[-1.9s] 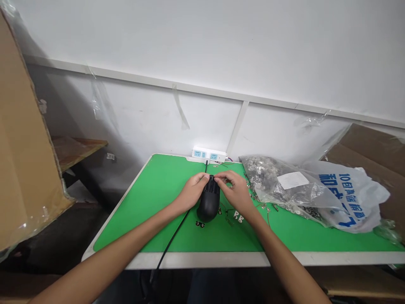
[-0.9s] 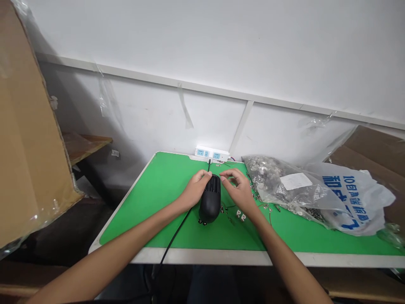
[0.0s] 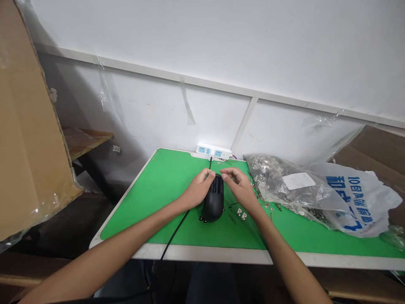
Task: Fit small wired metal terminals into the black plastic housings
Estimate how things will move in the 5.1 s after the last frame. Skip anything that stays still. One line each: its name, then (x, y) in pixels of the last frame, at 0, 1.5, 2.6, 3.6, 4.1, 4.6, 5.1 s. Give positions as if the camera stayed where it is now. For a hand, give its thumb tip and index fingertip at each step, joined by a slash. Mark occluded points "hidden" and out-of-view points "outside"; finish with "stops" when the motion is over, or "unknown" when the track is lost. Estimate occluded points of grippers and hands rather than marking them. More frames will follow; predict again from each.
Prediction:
black plastic housing: (213, 198) (218, 193) (217, 193) (219, 199) (212, 179) (221, 172) (208, 155)
left hand: (218, 171)/(214, 179) (220, 192)/(221, 182) (217, 191)/(222, 184) (218, 202)/(225, 196) (206, 173)/(208, 165) (213, 163)/(214, 171) (219, 168)/(215, 171)
right hand: (222, 175)/(220, 174) (221, 192)/(220, 194) (214, 194)/(219, 192) (218, 199)/(221, 200) (217, 181)/(215, 178) (230, 175)/(229, 169) (226, 179)/(222, 178)

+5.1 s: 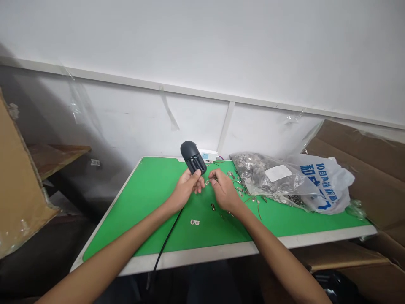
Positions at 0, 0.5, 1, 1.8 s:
black plastic housing: (193, 159) (204, 164) stops
left hand: (203, 170)/(201, 174) (210, 184)/(207, 184) stops
right hand: (212, 179)/(209, 180) (211, 186)/(211, 187) (210, 187)/(209, 189) (208, 187)/(207, 190)

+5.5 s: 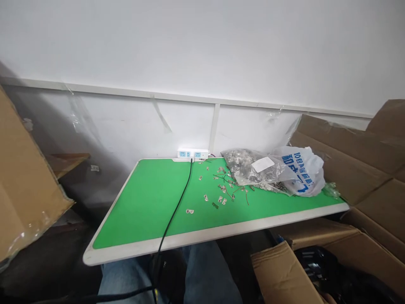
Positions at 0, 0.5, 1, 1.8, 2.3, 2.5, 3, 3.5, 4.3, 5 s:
black plastic housing: hidden hidden (274, 190) (206, 167) (184, 157) (180, 156) (186, 161) (166, 151) (179, 155) (183, 163)

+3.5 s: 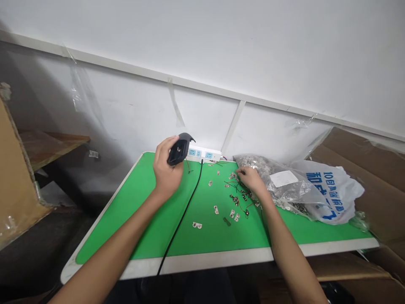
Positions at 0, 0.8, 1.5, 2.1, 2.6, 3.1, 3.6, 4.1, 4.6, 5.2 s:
black plastic housing: (180, 149) (192, 155) (193, 164) (191, 166) (188, 169) (187, 165) (183, 165) (177, 162) (188, 160) (181, 161)
left hand: (181, 153)/(180, 138) (189, 159)/(191, 149) (188, 165)/(192, 158) (182, 168)/(191, 159) (177, 174)/(191, 162) (178, 172)/(187, 159) (180, 169)/(184, 159) (176, 165)/(177, 156) (185, 166)/(185, 157) (182, 162)/(181, 156)
right hand: (240, 174)/(234, 174) (242, 174)/(240, 172) (238, 173)/(237, 173) (253, 195)/(246, 188) (248, 193)/(243, 190) (248, 194)/(245, 192) (250, 192)/(248, 188) (212, 170)/(208, 167) (224, 172)/(220, 171) (235, 182)/(235, 184)

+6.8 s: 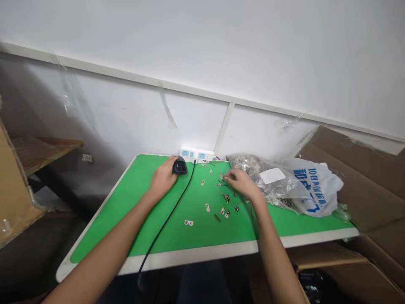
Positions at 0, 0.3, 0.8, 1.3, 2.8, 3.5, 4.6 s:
small wired metal terminal: hidden hidden (248, 209) (253, 202) (253, 209) (254, 220) (254, 217)
right hand: (228, 179)/(227, 181) (232, 201)/(229, 200) (248, 214)/(242, 207) (254, 206)/(248, 198) (251, 206)/(250, 207) (254, 223)/(252, 219) (254, 221)/(253, 217)

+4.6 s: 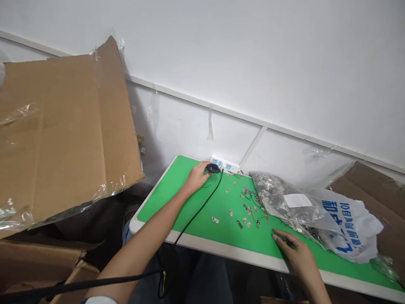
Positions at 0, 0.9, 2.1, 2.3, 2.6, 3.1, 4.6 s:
black plastic housing: (212, 169) (213, 169) (214, 164) (212, 162) (206, 159) (210, 161) (228, 176)
small wired metal terminal: (275, 234) (276, 244) (232, 175) (228, 181) (225, 184) (227, 184) (232, 180)
left hand: (209, 172)/(213, 164) (209, 173)/(213, 164) (215, 165)/(213, 159) (216, 162)/(212, 164) (208, 158)/(207, 161) (210, 162)/(211, 163) (230, 182)/(233, 172)
right hand: (275, 236)/(273, 234) (275, 248)/(273, 244) (232, 172)/(231, 174) (230, 178)/(228, 179) (226, 182)/(224, 184) (228, 181)/(224, 181) (233, 175)/(231, 180)

